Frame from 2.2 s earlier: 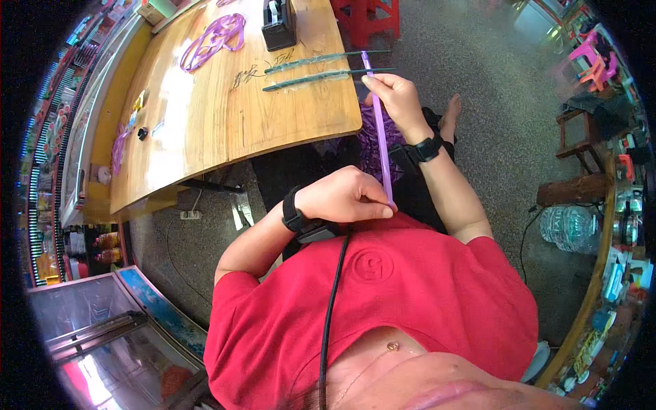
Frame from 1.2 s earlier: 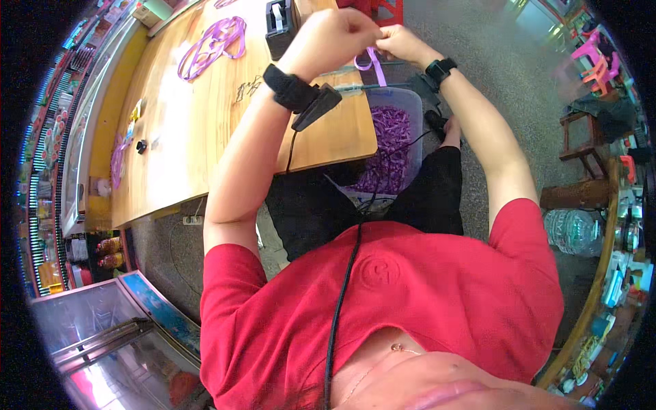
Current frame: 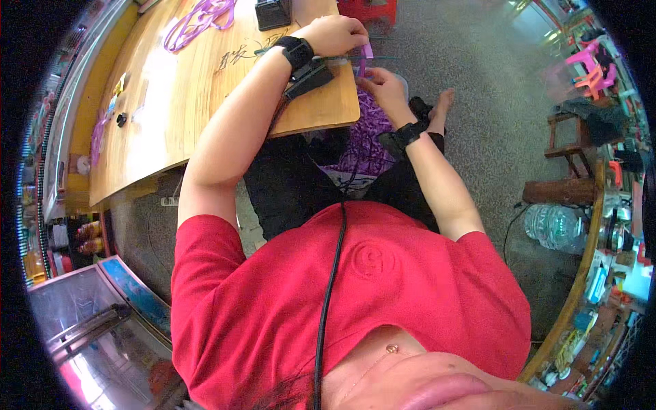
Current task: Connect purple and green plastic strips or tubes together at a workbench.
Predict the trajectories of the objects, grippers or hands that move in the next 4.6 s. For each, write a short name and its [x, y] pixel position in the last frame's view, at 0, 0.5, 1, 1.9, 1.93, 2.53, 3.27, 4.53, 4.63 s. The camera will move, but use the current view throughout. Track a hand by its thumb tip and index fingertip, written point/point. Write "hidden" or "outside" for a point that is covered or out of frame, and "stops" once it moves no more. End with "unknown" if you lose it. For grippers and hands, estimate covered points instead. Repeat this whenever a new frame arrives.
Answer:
purple ribbon strip: [365, 58] [373, 74] [376, 84] [376, 81] [374, 82] [374, 84] [385, 82] stops
right hand: [360, 79]/[365, 75] [379, 113]/[377, 113] [383, 135]/[382, 136] [388, 139]/[382, 129] [388, 139]/[382, 130] [383, 142]/[379, 134] [388, 140]/[383, 129] [379, 140]/[374, 128] [378, 142]/[373, 130]

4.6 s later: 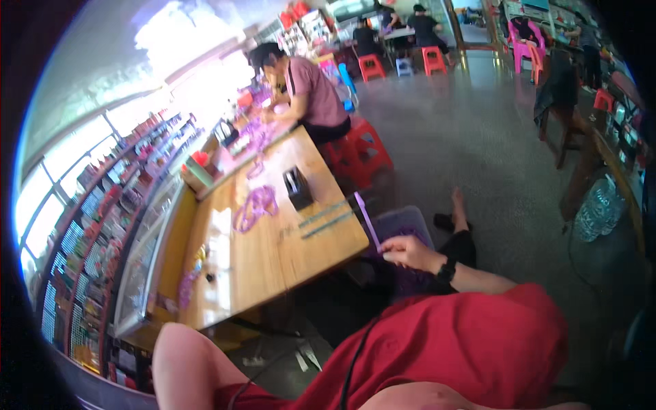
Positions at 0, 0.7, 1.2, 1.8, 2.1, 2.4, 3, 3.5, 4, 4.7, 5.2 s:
purple ribbon strip: [367, 220] [360, 225] [366, 229] [367, 224] [364, 227] [365, 224] [364, 227] [365, 226] [359, 213] [353, 198] [356, 198]
left hand: [167, 404]/[149, 390] [147, 378]/[132, 362] [155, 359]/[137, 330] [329, 187]/[332, 191] [331, 197]/[333, 202] [333, 193]/[335, 198] [329, 202]/[331, 203] [332, 198]/[334, 200] [334, 197]/[335, 199] [333, 195]/[335, 198] [341, 195]/[341, 195]
right hand: [385, 258]/[379, 253] [381, 261]/[376, 255] [389, 262]/[385, 258] [387, 255]/[385, 254] [381, 258]/[383, 258] [381, 256]/[383, 256] [384, 258]/[385, 257] [384, 253]/[385, 254] [380, 224]/[374, 221] [337, 178]/[336, 177] [345, 186]/[342, 186]

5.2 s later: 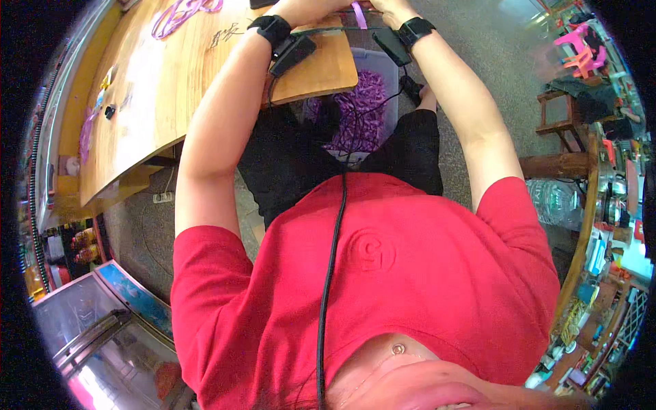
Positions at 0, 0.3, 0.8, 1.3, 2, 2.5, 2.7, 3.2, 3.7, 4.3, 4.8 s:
piece of clear tape: hidden hidden hidden hidden hidden hidden hidden outside outside [272, 17] [349, 11]
left hand: [345, 1]/[343, 2] [352, 11]/[352, 10] [347, 15]/[353, 14] [352, 9]/[347, 11] [364, 22]/[358, 45] [363, 21]/[361, 41] [371, 24]/[370, 45] [369, 35]/[371, 47] [376, 24]/[377, 41] [370, 40]/[360, 56] [361, 34]/[355, 49]
right hand: outside [357, 2]/[350, 7] [357, 36]/[346, 38] [363, 43]/[350, 46] [370, 40]/[360, 45] outside outside outside outside [277, 12]/[287, 15] [357, 8]/[363, 15]

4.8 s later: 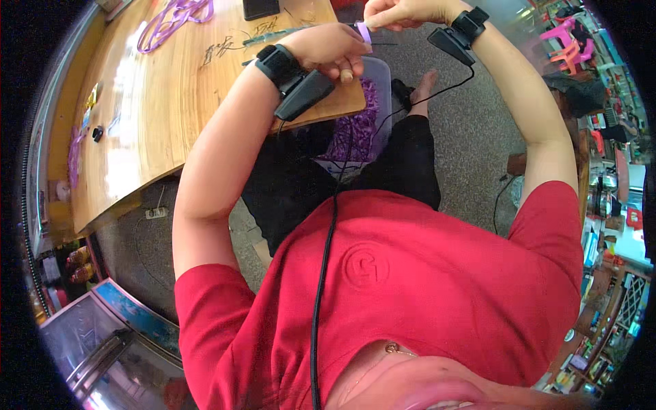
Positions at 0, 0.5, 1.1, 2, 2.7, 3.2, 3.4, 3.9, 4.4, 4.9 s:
right hand: [368, 21]/[373, 29] [370, 34]/[374, 33] [371, 32]/[391, 34] [392, 22]/[371, 20] [371, 33]/[357, 40] [359, 35]/[351, 41] [360, 34]/[355, 40] [368, 17]/[357, 34] [370, 13]/[357, 35] [359, 24]/[355, 30]

